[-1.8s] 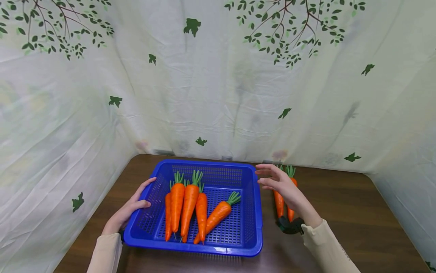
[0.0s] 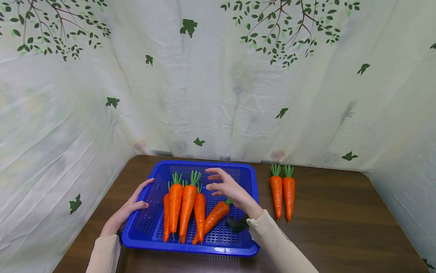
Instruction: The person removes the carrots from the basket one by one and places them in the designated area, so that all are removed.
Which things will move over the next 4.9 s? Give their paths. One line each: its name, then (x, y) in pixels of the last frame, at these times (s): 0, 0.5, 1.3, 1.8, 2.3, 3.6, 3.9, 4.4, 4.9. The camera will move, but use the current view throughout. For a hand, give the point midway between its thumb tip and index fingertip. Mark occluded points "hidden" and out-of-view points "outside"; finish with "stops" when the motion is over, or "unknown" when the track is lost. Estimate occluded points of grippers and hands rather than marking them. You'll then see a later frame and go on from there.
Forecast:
orange carrot with green top: (187, 205) (187, 205) (187, 205) (187, 206) (186, 206) (195, 196) (199, 193) (207, 193) (227, 195)
right hand: (200, 178) (192, 185) (185, 189) (182, 192) (182, 192) (188, 180) (193, 176) (201, 174) (221, 177)

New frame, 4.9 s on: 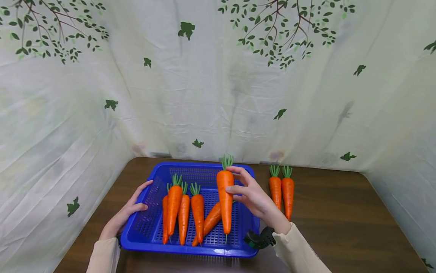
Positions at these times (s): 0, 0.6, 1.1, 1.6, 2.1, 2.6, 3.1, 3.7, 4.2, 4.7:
orange carrot with green top: (225, 196) (244, 205) (258, 207) (266, 207) (273, 208) (284, 208) (291, 208) (300, 203) (303, 201) (304, 198)
right hand: (220, 178) (239, 185) (253, 188) (261, 188) (268, 189) (278, 190) (284, 190) (296, 187) (300, 185) (299, 182)

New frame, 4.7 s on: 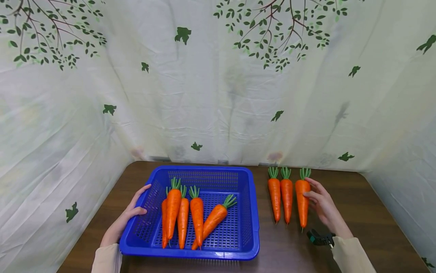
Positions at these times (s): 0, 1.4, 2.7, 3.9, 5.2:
right hand: (297, 184) (294, 185) (292, 185) (282, 177) (233, 175)

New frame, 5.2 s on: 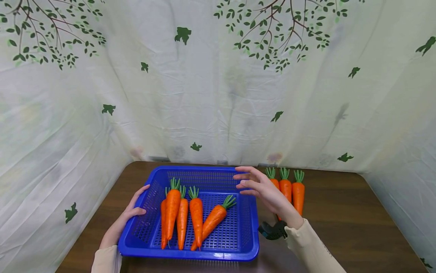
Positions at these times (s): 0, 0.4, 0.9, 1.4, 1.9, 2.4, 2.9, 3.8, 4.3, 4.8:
right hand: (233, 175) (218, 174) (205, 176) (197, 180) (191, 184) (190, 188) (188, 194) (186, 202) (184, 208) (185, 205)

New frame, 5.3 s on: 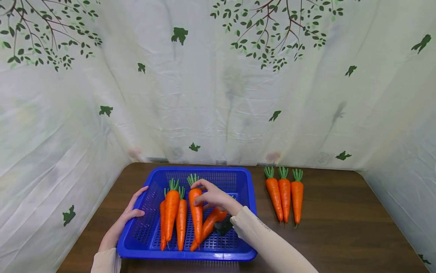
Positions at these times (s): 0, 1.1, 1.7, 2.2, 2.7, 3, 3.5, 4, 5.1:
orange carrot with green top: (197, 210) (207, 200) (221, 199) (233, 202) (242, 203) (249, 203) (258, 204) (266, 206) (288, 213)
right hand: (186, 196) (197, 183) (211, 179) (223, 182) (234, 182) (241, 183) (250, 183) (258, 185) (281, 192)

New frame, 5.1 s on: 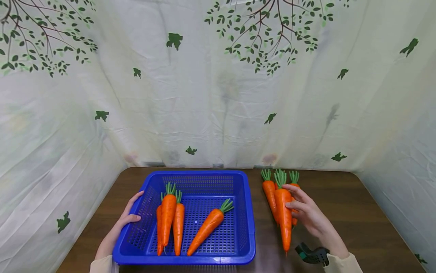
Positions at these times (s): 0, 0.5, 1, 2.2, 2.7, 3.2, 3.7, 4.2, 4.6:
orange carrot with green top: (284, 215) (295, 214) (301, 214) (309, 211) (308, 203) stops
right hand: (277, 194) (289, 194) (296, 194) (304, 193) (301, 188) stops

